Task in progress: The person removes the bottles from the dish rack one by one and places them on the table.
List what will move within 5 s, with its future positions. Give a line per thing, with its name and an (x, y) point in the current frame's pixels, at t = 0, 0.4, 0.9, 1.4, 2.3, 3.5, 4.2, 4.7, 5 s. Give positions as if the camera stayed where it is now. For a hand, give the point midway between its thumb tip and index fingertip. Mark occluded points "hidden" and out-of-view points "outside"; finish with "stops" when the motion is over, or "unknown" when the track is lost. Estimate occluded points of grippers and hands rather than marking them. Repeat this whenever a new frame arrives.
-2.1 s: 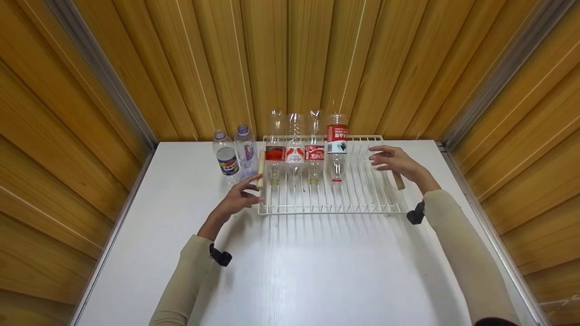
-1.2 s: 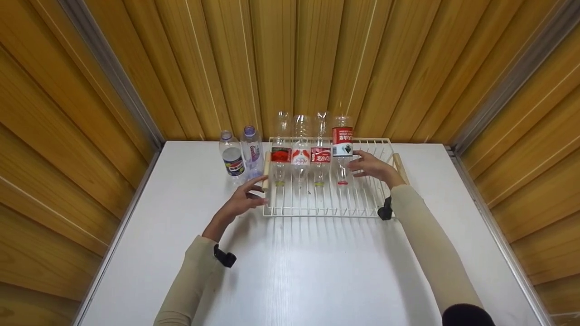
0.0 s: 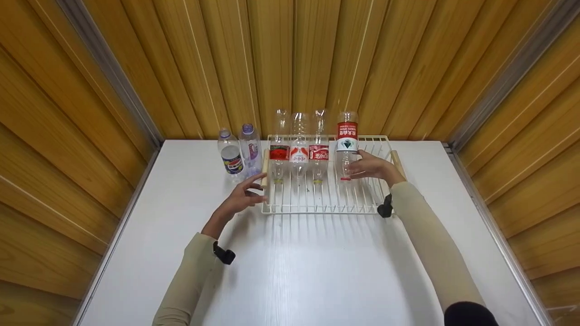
water bottle with red and white label: (347, 144) (349, 142) (349, 142) (344, 144) (344, 145) (329, 174) (327, 186) (322, 194) (319, 199)
left hand: (271, 188) (271, 188) (270, 188) (270, 189) (271, 188) (271, 188) (267, 186) (292, 196) (302, 206)
right hand: (357, 162) (357, 160) (354, 164) (354, 165) (361, 164) (361, 174) (358, 182) (353, 190) (349, 194)

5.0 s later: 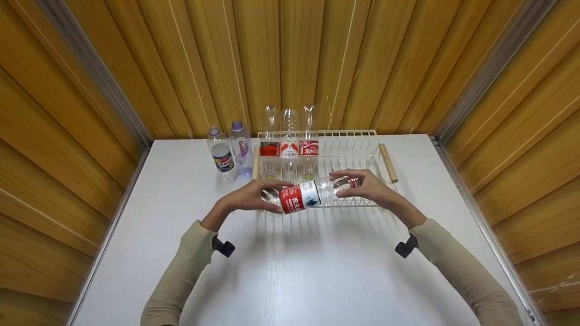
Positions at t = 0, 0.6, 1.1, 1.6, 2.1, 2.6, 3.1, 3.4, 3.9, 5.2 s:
water bottle with red and white label: (309, 194) (309, 195) (297, 193) (268, 179) (251, 172) (242, 173) (225, 171) (218, 171) (205, 172) (201, 165)
left hand: (293, 201) (295, 204) (282, 203) (257, 192) (242, 186) (235, 191) (231, 192) (227, 190) (214, 190) (209, 181)
right hand: (339, 188) (339, 189) (354, 181) (382, 170) (396, 167) (400, 173) stops

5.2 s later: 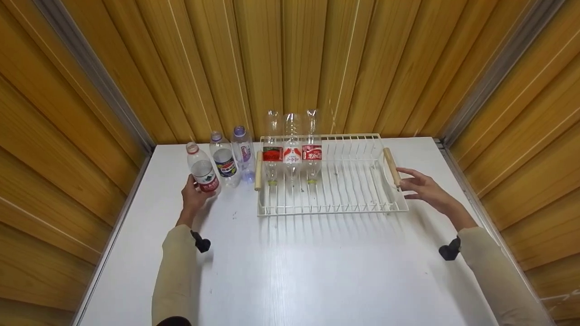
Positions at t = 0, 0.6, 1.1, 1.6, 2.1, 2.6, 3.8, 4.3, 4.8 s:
left hand: (211, 186) (212, 184) (205, 185) (202, 200) (225, 201) (258, 194) (266, 199) stops
right hand: (404, 179) (403, 179) (404, 179) (404, 179) (404, 179) (404, 179) (391, 156) (352, 154) (326, 159)

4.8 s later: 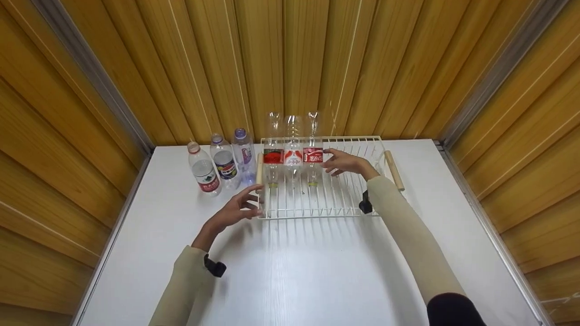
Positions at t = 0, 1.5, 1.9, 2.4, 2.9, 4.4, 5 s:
Coca-Cola bottle with yellow cap: (314, 151) (323, 146) (328, 153) (339, 155) (335, 156) (321, 190) (321, 196)
right hand: (327, 161) (330, 157) (337, 164) (348, 169) (347, 173) (351, 185) (353, 191)

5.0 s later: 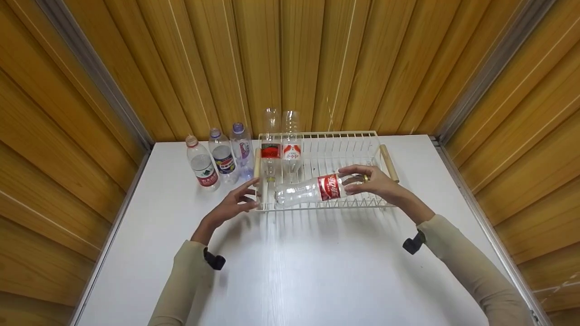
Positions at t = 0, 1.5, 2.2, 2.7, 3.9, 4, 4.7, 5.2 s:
Coca-Cola bottle with yellow cap: (317, 189) (313, 203) (286, 192) (250, 167) (187, 172) (186, 175) (179, 184) (178, 181)
left hand: (263, 194) (292, 213) (266, 206) (238, 192) (204, 193) (201, 195) (189, 197) (189, 194)
right hand: (348, 184) (342, 196) (367, 179) (396, 170) (400, 176) stops

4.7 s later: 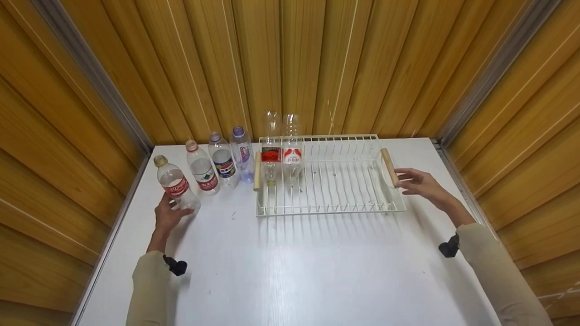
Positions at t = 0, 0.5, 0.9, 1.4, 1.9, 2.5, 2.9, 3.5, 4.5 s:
Coca-Cola bottle with yellow cap: (179, 188) (178, 185) (177, 183) (178, 178) stops
left hand: (189, 202) (189, 199) (186, 199) (187, 194) (188, 193) (192, 209) (222, 205) (261, 199) (265, 200)

